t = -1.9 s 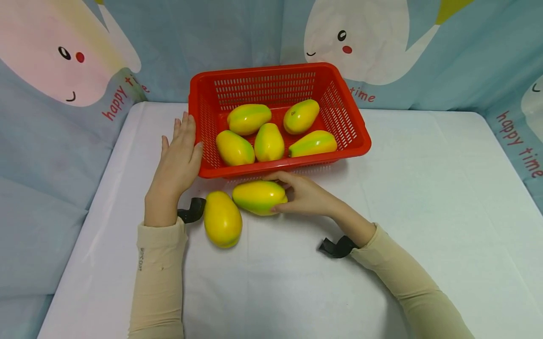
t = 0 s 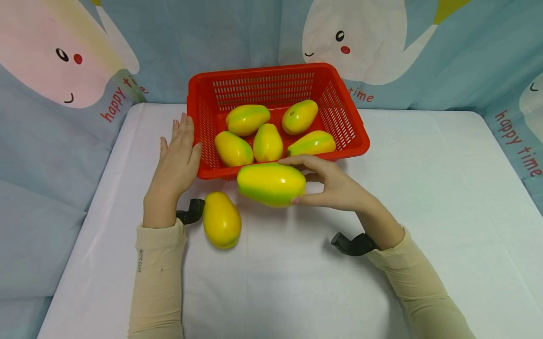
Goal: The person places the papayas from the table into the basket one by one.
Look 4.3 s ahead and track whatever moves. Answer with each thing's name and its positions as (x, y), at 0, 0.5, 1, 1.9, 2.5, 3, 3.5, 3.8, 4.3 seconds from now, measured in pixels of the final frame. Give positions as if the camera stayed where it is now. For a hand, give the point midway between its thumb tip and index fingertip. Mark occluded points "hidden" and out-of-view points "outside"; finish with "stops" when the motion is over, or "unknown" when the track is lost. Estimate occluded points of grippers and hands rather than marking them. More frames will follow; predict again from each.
yellow-green papaya: (271, 185) (279, 171) (293, 144) (304, 130) (289, 137) stops
right hand: (280, 183) (287, 171) (303, 146) (311, 133) (307, 139) stops

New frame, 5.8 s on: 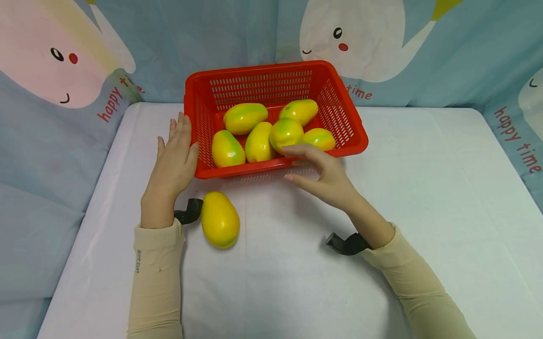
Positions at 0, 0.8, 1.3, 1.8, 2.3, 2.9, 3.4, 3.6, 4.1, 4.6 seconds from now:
yellow papaya: (221, 220) (221, 220) (219, 221) (222, 217) (222, 217) (224, 211) (226, 209) (227, 208) (231, 206) (233, 200)
right hand: (280, 167) (244, 205) (220, 228) (219, 222) (220, 224) (224, 215) (225, 213) (226, 212) (230, 207) (234, 200)

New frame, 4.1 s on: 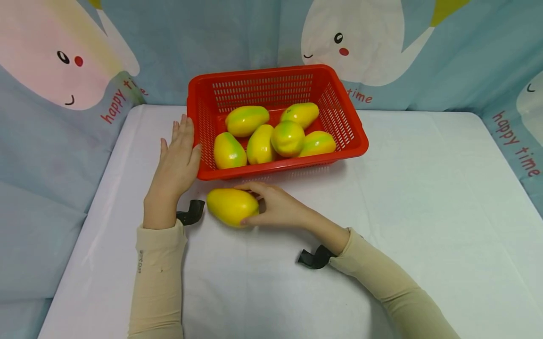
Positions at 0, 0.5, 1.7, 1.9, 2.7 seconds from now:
yellow papaya: (232, 207) (235, 201) (281, 128) (291, 114) hidden
right hand: (231, 208) (236, 200) (288, 123) (297, 111) unknown

